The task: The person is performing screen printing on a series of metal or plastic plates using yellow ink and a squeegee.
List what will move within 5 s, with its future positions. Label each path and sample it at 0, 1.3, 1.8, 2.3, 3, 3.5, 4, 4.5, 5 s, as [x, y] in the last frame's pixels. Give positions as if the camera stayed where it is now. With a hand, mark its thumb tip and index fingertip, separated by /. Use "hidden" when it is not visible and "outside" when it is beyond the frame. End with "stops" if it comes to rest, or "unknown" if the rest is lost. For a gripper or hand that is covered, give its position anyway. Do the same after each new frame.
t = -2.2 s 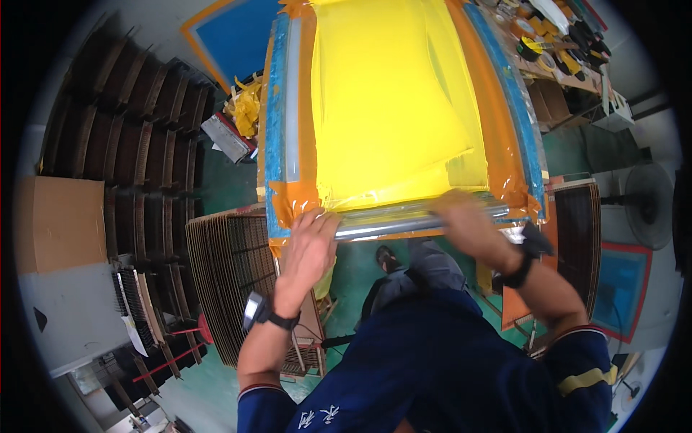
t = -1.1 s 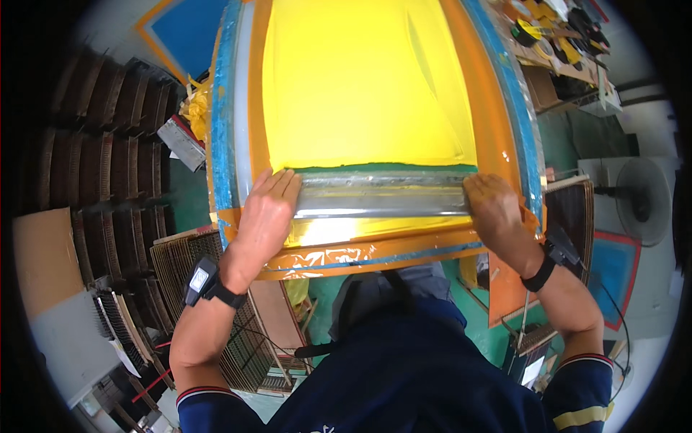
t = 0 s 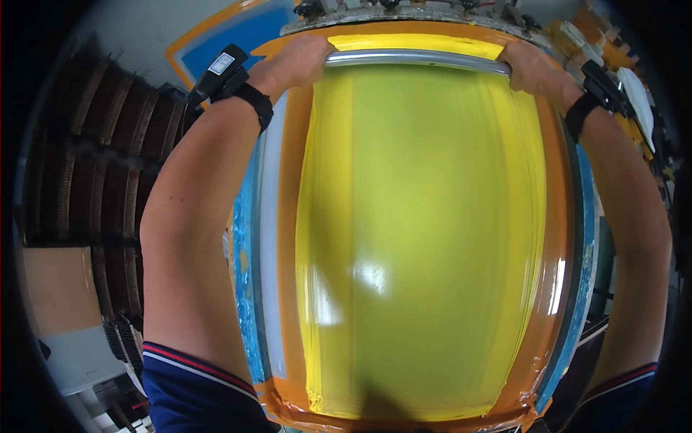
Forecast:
orange-taped printing screen with yellow ink: [416, 211] [393, 432] hidden hidden outside stops
black patterned circuit panel: hidden hidden [422, 363] [422, 363] [361, 378] [307, 382] [237, 426] outside outside
left hand: [318, 65]/[329, 59] [196, 411]/[212, 396] [324, 374]/[335, 352] [326, 360]/[337, 340] [239, 381]/[267, 362] [214, 415]/[226, 399] outside outside outside

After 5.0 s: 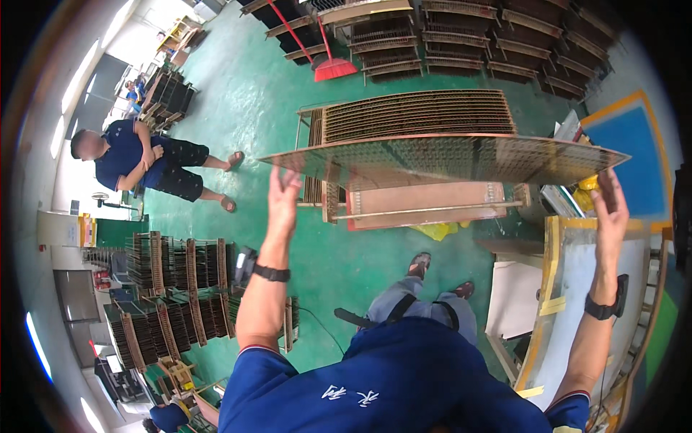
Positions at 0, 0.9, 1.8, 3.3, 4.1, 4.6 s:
black patterned circuit panel: [443, 158] [445, 159] [418, 167] hidden [481, 212] [481, 212]
black patterned circuit panel: hidden hidden hidden outside outside [568, 383]
left hand: [294, 181]/[272, 163] [294, 168]/[287, 167] [320, 176]/[304, 178] [471, 392]/[474, 383] [506, 424]/[510, 422] [531, 323]/[533, 329]
right hand: [596, 191]/[607, 168] [542, 184]/[543, 152] [528, 178]/[532, 165] outside outside [543, 407]/[538, 400]

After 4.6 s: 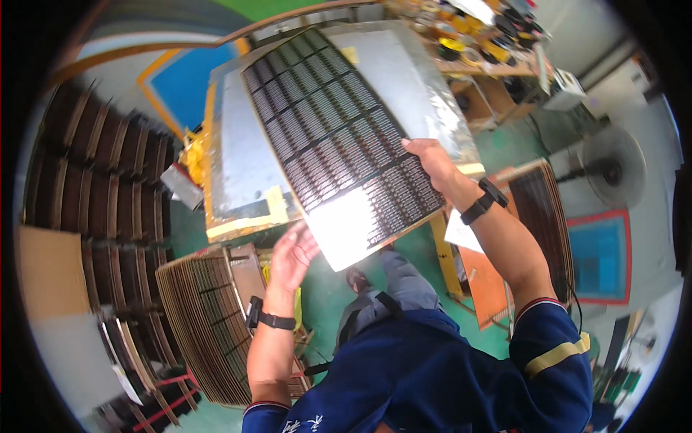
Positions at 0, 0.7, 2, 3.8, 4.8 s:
orange-taped printing screen with yellow ink: [238, 11] hidden hidden hidden [318, 119]
black patterned circuit panel: [341, 146] [306, 121] [307, 116] [281, 119] hidden
left hand: [292, 235]/[304, 223] [326, 228]/[315, 207] [324, 228]/[309, 205] [266, 241]/[249, 217] [292, 291]/[294, 290]
right hand: [404, 141]/[399, 152] [366, 129]/[363, 133] [362, 133]/[368, 120] unknown

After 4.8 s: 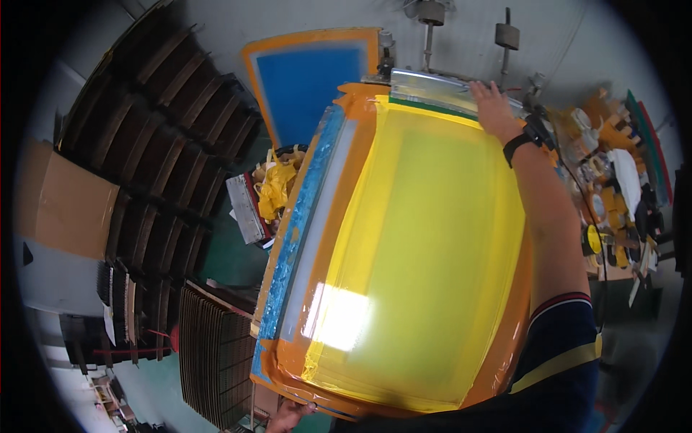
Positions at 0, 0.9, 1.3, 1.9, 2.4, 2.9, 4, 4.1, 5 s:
metal squeegee with green blade: [452, 96] [457, 231] [475, 170] [457, 132] [465, 126] [423, 310] [381, 402] [379, 404] [440, 219]
orange-taped printing screen with yellow ink: [422, 244] [429, 261] [429, 261] [424, 244] [423, 253] [425, 268] [425, 261] stops
left hand: [310, 402]/[313, 399] [396, 278]/[405, 272] [391, 354]/[393, 330] [299, 402]/[304, 408] [297, 400]/[300, 402] [304, 390]/[305, 388] [318, 392]/[327, 384] [316, 390]/[327, 382] [365, 195]/[375, 192]
right hand: [483, 108]/[477, 86] [499, 238]/[505, 221] [475, 175]/[474, 172] [480, 139]/[473, 126] [483, 135]/[479, 121] [449, 324]/[444, 312] [448, 423]/[445, 416] [446, 423]/[444, 414] [510, 244]/[504, 235]

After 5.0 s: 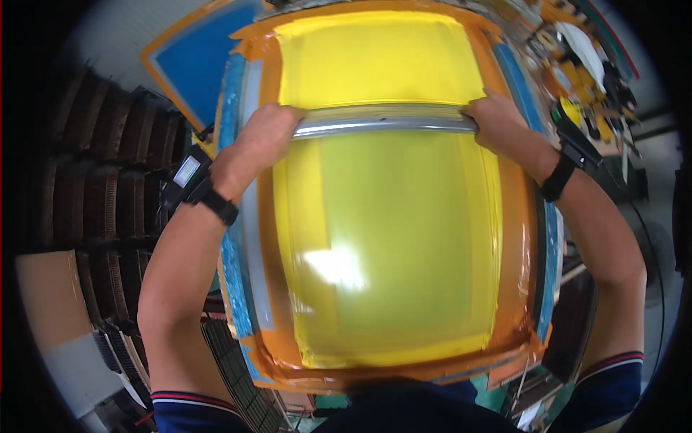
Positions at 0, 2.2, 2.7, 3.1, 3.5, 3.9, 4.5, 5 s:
black patterned circuit panel: hidden [401, 189] [401, 189] [395, 189] [329, 275] [311, 287] [226, 412] outside
left hand: [285, 124]/[297, 117] [310, 310]/[319, 291] [308, 294]/[319, 280] [318, 293]/[322, 280] [210, 348]/[240, 323] [215, 383]/[226, 362] outside/[226, 430] outside

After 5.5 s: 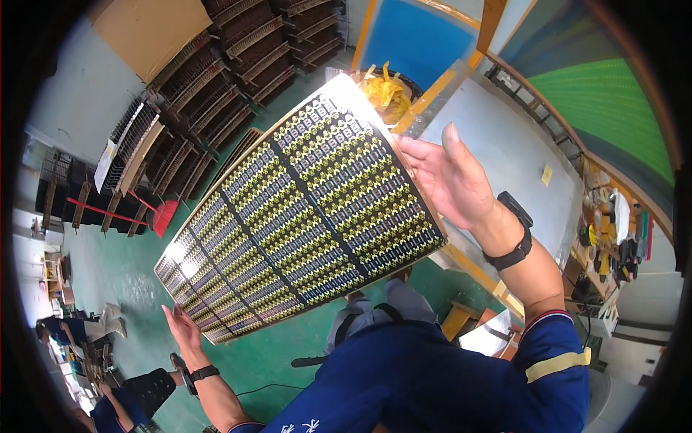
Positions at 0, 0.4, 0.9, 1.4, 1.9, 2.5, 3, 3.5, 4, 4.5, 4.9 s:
black patterned circuit panel: [290, 216] [286, 222] [277, 233] [210, 212] [255, 244] [255, 237] [256, 246] [261, 248] [278, 208] [278, 208] hidden
left hand: [162, 307]/[177, 301] [164, 313]/[178, 306] [165, 325]/[176, 317] [152, 330]/[147, 323] [216, 326]/[199, 326] [188, 332]/[192, 330] [197, 323]/[199, 322] [213, 320]/[209, 324] [315, 285]/[318, 279] [398, 307]/[396, 302] [449, 323]/[446, 316]
right hand: [453, 119]/[373, 142] [432, 116]/[361, 143] [401, 114]/[345, 145] [359, 77]/[350, 56] [343, 159]/[328, 133] [330, 164]/[309, 139] [308, 141]/[314, 145] [312, 145]/[324, 141] [462, 249]/[469, 237] [499, 402]/[512, 406] [498, 411]/[502, 412]

